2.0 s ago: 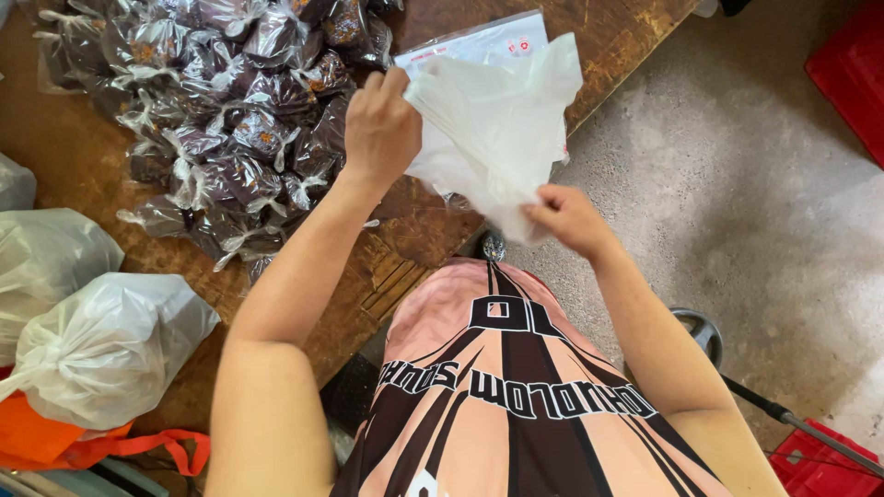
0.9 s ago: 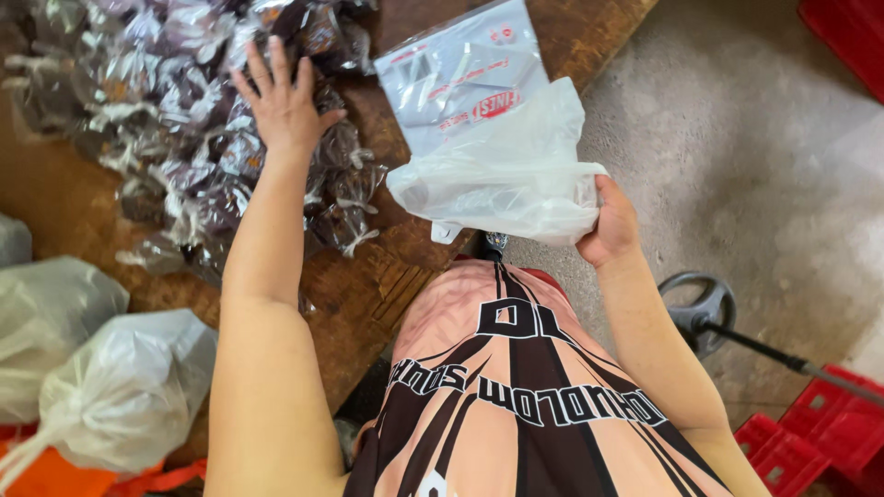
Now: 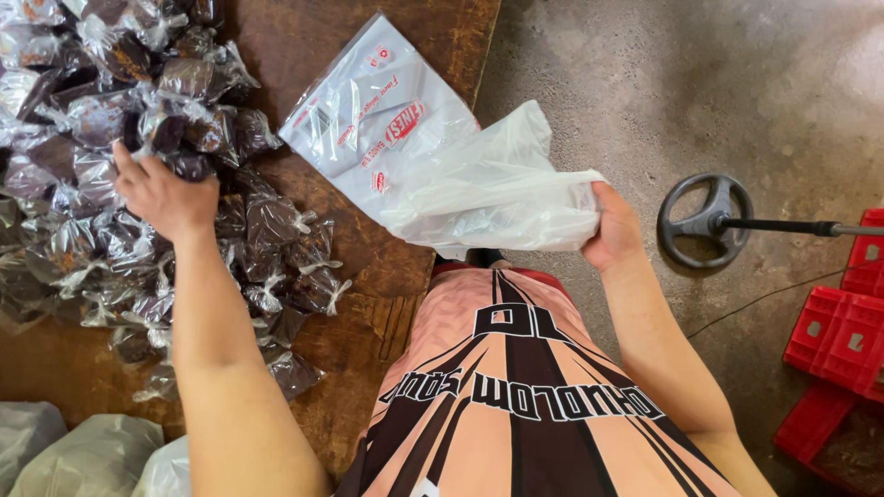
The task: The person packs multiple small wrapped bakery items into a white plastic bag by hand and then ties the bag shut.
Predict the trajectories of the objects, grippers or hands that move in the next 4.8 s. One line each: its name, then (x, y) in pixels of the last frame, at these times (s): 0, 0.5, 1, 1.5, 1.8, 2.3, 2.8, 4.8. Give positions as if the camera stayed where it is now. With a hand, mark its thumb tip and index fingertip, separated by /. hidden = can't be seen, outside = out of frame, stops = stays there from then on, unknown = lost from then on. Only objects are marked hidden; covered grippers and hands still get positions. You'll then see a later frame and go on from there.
white plastic bag: (495, 193) (580, 193) (627, 234) (711, 263) (712, 266) (678, 262) (673, 223) hidden
bunch of wrapped dark brownies: (168, 155) (162, 174) (158, 186) (202, 196) (226, 220) (237, 201) (227, 168) (236, 166)
left hand: (206, 184)/(151, 163) (216, 179)/(145, 169) (202, 181)/(135, 182) (217, 184)/(151, 227) (232, 204)/(174, 254) (255, 190)/(219, 200) (257, 166)/(190, 164) (273, 167)/(197, 161)
right hand: (597, 181)/(574, 177) (683, 214)/(661, 199) (726, 270)/(702, 245) (816, 309)/(773, 271) (819, 308)/(775, 274) (723, 252)/(710, 240) (734, 228)/(721, 215) unknown

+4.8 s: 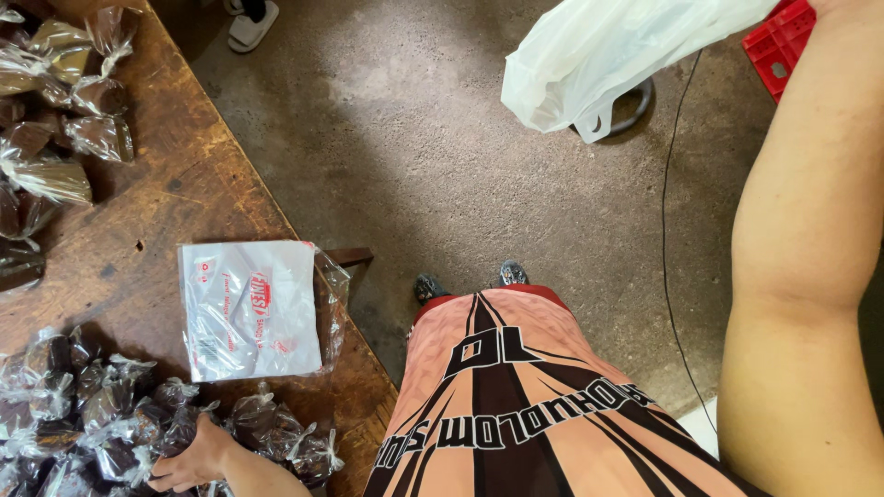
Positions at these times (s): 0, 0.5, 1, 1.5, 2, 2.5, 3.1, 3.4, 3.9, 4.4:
white plastic bag: hidden hidden (564, 67) (306, 248) (248, 315) (239, 306) (198, 364) (191, 377) (230, 352) (257, 342)
bunch of wrapped dark brownies: (174, 436) (174, 434) (170, 439) outside (240, 425) (212, 340) (236, 353) (168, 401) hidden hidden
bunch of wrapped dark brownies: hidden hidden hidden hidden hidden hidden hidden hidden (151, 405) (131, 417)
left hand: (202, 410)/(142, 461) (199, 408)/(142, 461) (186, 408)/(147, 453) outside (226, 453)/(229, 396) (194, 361)/(199, 319) (251, 348)/(240, 354) (266, 406)/(245, 376) (200, 401)/(160, 376) (166, 404)/(106, 409)

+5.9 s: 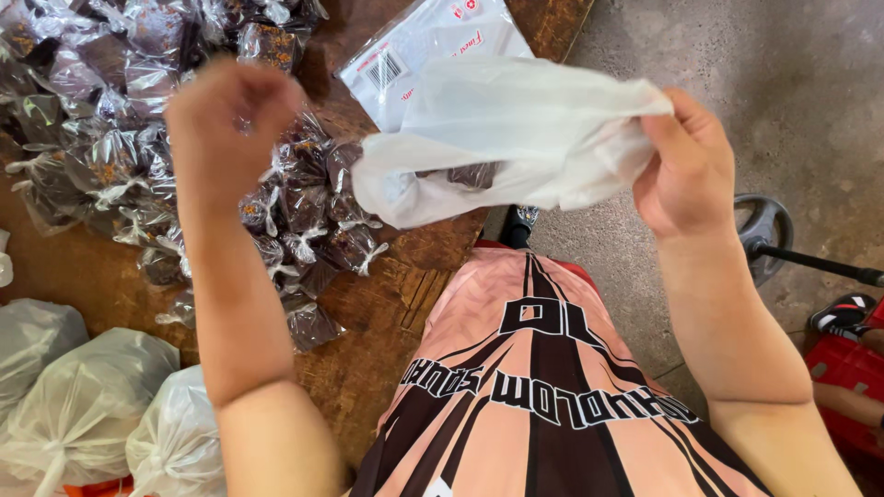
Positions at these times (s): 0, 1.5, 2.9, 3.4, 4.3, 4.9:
white plastic bag: (504, 138) (487, 149) (499, 130) (512, 143) (518, 135) (519, 131)
bunch of wrapped dark brownies: hidden outside (442, 228) (494, 134) hidden hidden
bunch of wrapped dark brownies: hidden hidden hidden hidden (248, 33) (347, 146)
left hand: (298, 101)/(287, 86) outside (386, 225)/(417, 206) (508, 155)/(490, 110) (265, 67)/outside (356, 136)/(349, 60)
right hand: (653, 105)/(643, 98) (609, 168)/(601, 166) (557, 125)/(526, 114) (576, 115)/(546, 100) (613, 120)/(592, 95) (611, 89)/(585, 74)

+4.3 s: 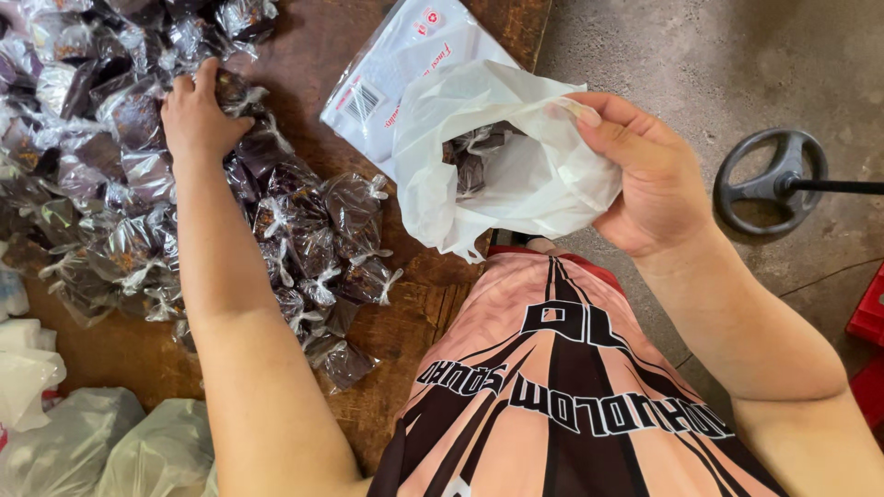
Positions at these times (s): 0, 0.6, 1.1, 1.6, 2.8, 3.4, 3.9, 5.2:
white plastic bag: (497, 155) (497, 151) (481, 140) (517, 110) (510, 131) (527, 134) (720, 116) outside
bunch of wrapped dark brownies: (224, 99) (333, 197) (456, 174) hidden hidden hidden hidden hidden
left hand: (247, 127)/(210, 62) (339, 187)/(317, 113) (417, 205)/(400, 143) (357, 168)/(363, 132) (330, 239)/(358, 121) (453, 121)/(432, 44) (351, 82)/(370, 91) (483, 3)/(445, 1)
right hand: (592, 121)/(565, 99) (583, 90)/(553, 79) (583, 167)/(567, 118) (669, 70)/(684, 49) (653, 47)/(591, 25) (682, 94)/(642, 18) outside outside

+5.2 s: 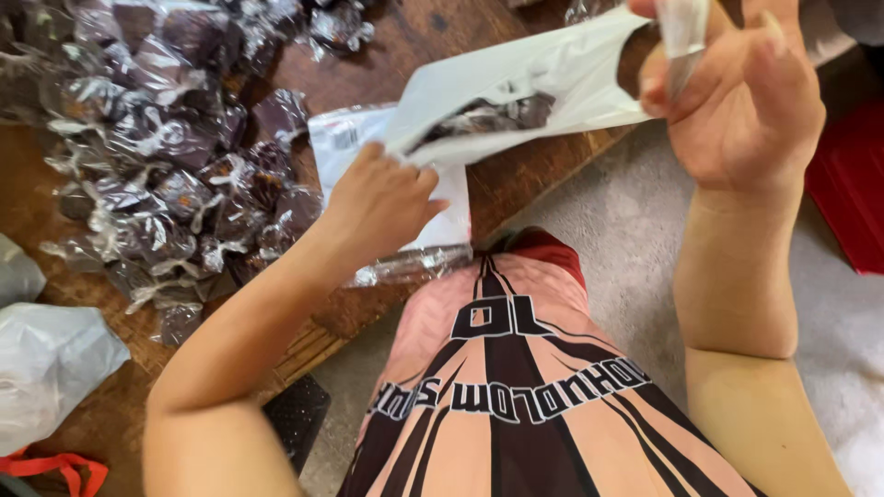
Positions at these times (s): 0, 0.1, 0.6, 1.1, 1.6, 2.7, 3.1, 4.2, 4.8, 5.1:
white plastic bag: (511, 97) (520, 84) (476, 99) (489, 66) (540, 18) (512, 36) (520, 32) (529, 35) (520, 34) (512, 34)
bunch of wrapped brown cake slices: hidden hidden outside (665, 8) (671, 10) (613, 30) (626, 26) outside (575, 24) (559, 20)
left hand: (450, 196)/(432, 173) (419, 196)/(415, 184) (371, 182)/(376, 137) (380, 112)/(361, 88) (475, 47)/outside (447, 73)/(427, 26) (456, 74)/(427, 9) (485, 82)/outside (469, 105)/(438, 22) (479, 101)/(445, 19)
right hand: (798, 68)/outside outside (638, 91)/(628, 79) (629, 32)/(660, 9) (664, 33)/(670, 33) (593, 63)/(636, 14) (617, 43)/(641, 22) outside (574, 15)/(568, 21) (555, 35)/(562, 35)

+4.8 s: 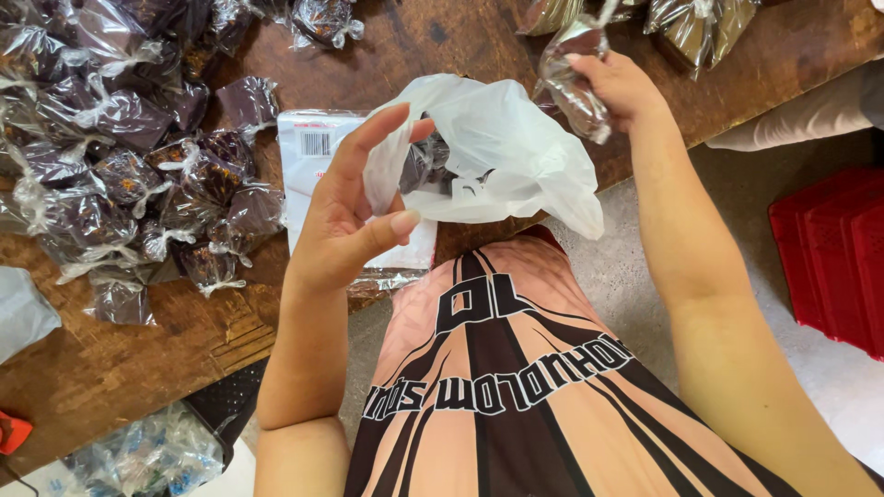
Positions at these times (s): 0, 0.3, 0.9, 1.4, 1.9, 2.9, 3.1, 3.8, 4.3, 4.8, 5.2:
white plastic bag: (481, 152) (472, 150) (482, 145) (479, 127) (464, 94) (460, 112) (474, 125) (475, 151) (465, 112) (460, 107) (459, 125)
bunch of wrapped brown cake slices: (575, 76) (560, 65) (638, 89) (496, 107) (429, 124) (421, 139) hidden hidden hidden hidden hidden
bunch of wrapped golden cake slices: hidden hidden hidden hidden hidden (651, 12) (644, 182) (450, 175) (432, 142) (421, 136) (422, 156)
wrapped reddish-brown cake slices: hidden hidden hidden hidden hidden hidden hidden hidden outside outside (497, 26)
left hand: (411, 222)/(396, 114) (423, 218)/(404, 111) (432, 218)/(419, 112) (458, 259)/(441, 102) (404, 190)/(375, 85) (415, 207)/(391, 103) (443, 229)/(412, 105) (445, 219)/(424, 121) (421, 205)/(395, 106) (416, 198)/(387, 103) (418, 210)/(394, 114)
right hand: (577, 62)/(570, 63) (554, 76)/(562, 74) (671, 62)/(639, 46) (496, 126)/(476, 111) unknown

